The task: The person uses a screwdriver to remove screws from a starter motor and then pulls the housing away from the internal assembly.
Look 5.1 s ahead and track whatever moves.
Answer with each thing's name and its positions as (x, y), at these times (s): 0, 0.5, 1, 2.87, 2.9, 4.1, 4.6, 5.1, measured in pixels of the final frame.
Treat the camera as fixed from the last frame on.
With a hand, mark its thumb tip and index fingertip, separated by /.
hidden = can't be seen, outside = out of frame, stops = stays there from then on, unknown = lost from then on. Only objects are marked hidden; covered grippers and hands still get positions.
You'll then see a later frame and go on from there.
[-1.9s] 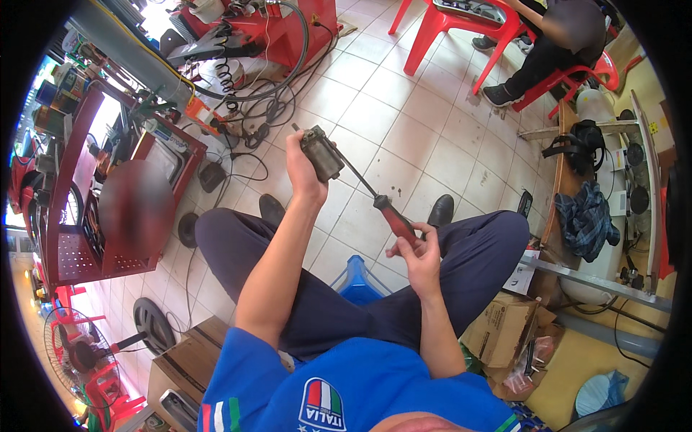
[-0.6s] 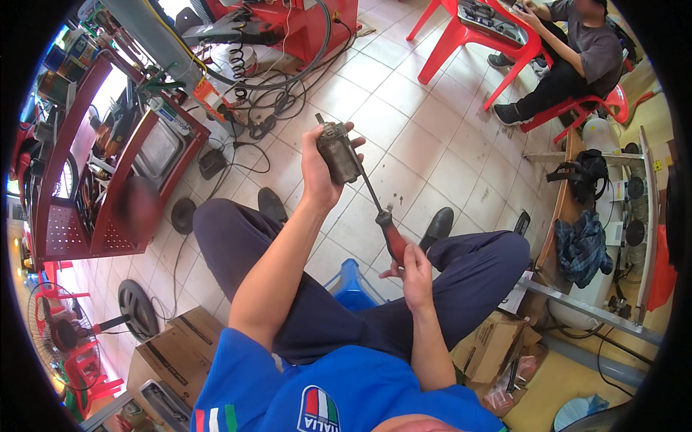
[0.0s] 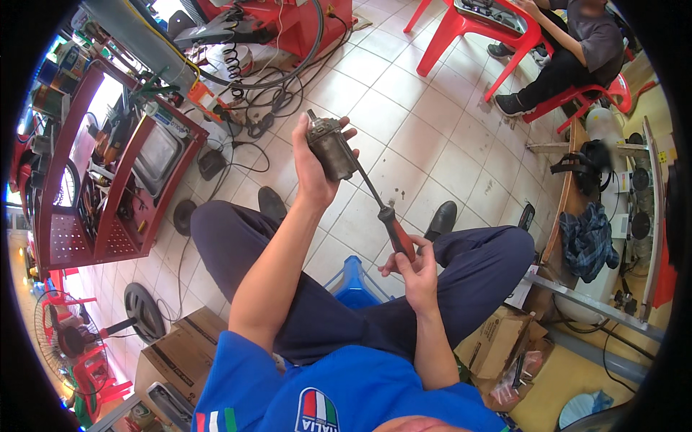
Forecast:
screwdriver with red and black handle: (381, 204) (375, 205) (379, 206) (381, 231) (383, 230) (379, 224) (374, 213) (373, 208)
right hand: (408, 249)/(395, 243) (403, 254)/(394, 242) (409, 246)/(396, 240) (381, 272)/(392, 257) (383, 272)/(394, 257) (382, 262)/(387, 252) (396, 250)/(378, 245) (399, 249)/(382, 243)

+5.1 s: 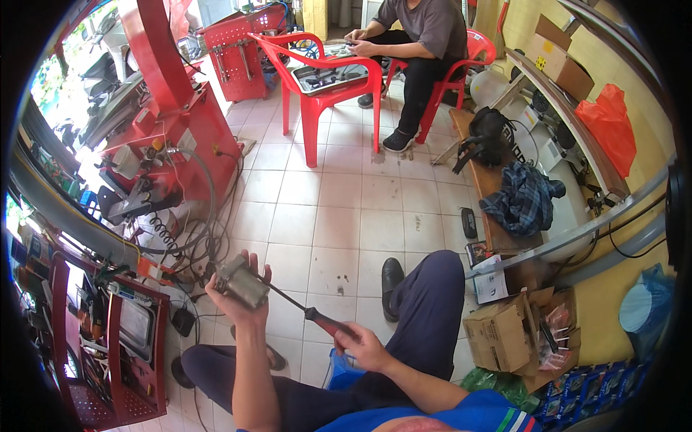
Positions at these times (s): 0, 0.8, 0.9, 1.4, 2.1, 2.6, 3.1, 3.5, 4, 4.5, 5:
right hand: (341, 330)/(330, 331) (344, 323)/(340, 318) (344, 324)/(339, 319) (341, 328)/(336, 326) (343, 330)/(339, 323) (347, 332)/(338, 331) (347, 325)/(336, 332) (347, 328)/(343, 325) (350, 323)/(339, 330) (349, 326)/(341, 319) (351, 329)/(342, 327)

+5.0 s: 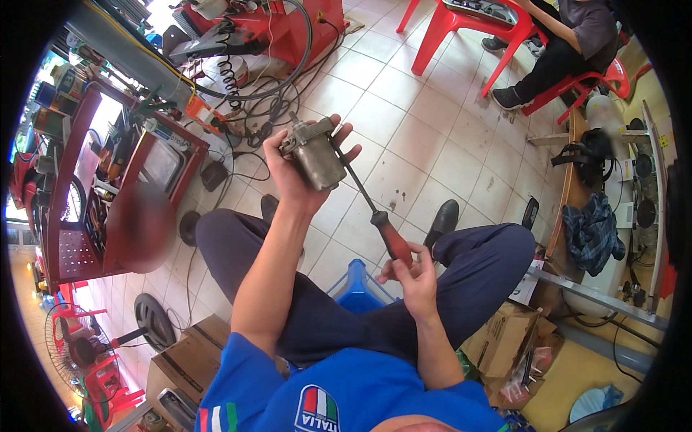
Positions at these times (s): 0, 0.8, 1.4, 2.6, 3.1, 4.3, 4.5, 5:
gray metal starter motor: (316, 156) (313, 156) (313, 160) (317, 160) (320, 160) (350, 154) (355, 155) (363, 158)
screwdriver with red and black handle: (374, 210) (371, 212) (379, 227) (373, 222) (376, 220) (417, 153) (381, 149) (413, 148)
left hand: (283, 128)/(327, 114) (277, 130)/(315, 120) (268, 130)/(312, 118) (279, 132)/(325, 115) (284, 133)/(328, 120) (315, 131)/(352, 127) (314, 128)/(346, 127) (330, 119)/(373, 132)
right hand: (405, 256)/(393, 248) (400, 256)/(389, 249) (415, 260)/(397, 252) (397, 270)/(388, 259) (397, 266)/(387, 255) (382, 171)/(386, 146) (359, 166)/(367, 139) (381, 162)/(375, 148)

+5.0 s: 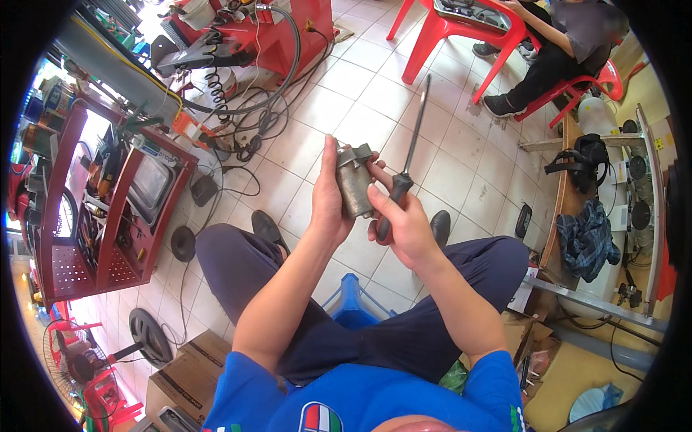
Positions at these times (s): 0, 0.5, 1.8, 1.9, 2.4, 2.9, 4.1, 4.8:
gray metal starter motor: (355, 180) (312, 164) (310, 168) (309, 167) (293, 166) (278, 163) (267, 164) (265, 166)
screwdriver with red and black handle: (407, 168) (401, 191) (375, 219) (375, 218) (362, 212) (353, 208) (350, 195) (339, 195)
left hand: (320, 141)/(365, 151) (282, 132)/(311, 140) (286, 134)/(305, 142) (285, 133)/(304, 142) (268, 132)/(285, 140) (249, 132)/(269, 137) (233, 139)/(255, 141) (233, 141)/(253, 145)
right hand: (374, 185)/(367, 168) (398, 224)/(397, 215) (380, 246)/(383, 233) (380, 250)/(384, 228) (387, 250)/(387, 228) (396, 238)/(386, 224) (400, 241)/(405, 217) (392, 241)/(389, 222)

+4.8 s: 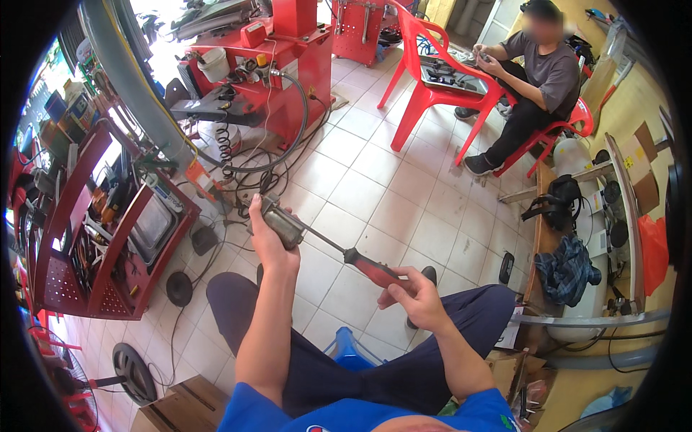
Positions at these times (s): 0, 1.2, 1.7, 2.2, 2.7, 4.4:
gray metal starter motor: (281, 222) (287, 220) (287, 220) (288, 220) (288, 219) (313, 220)
screwdriver with red and black handle: (344, 251) (352, 250) (354, 251) (354, 252) (353, 254) (354, 270)
left hand: (256, 197)/(271, 203) (260, 195)/(276, 200) (261, 195)/(277, 200) (262, 196)/(278, 199) (262, 193)/(278, 194) (321, 206)/(317, 203)
right hand: (390, 288)/(386, 273) (400, 282)/(395, 267) (397, 283)/(395, 269) (399, 282)/(391, 271) (391, 283)/(384, 274) (392, 289)/(370, 291)

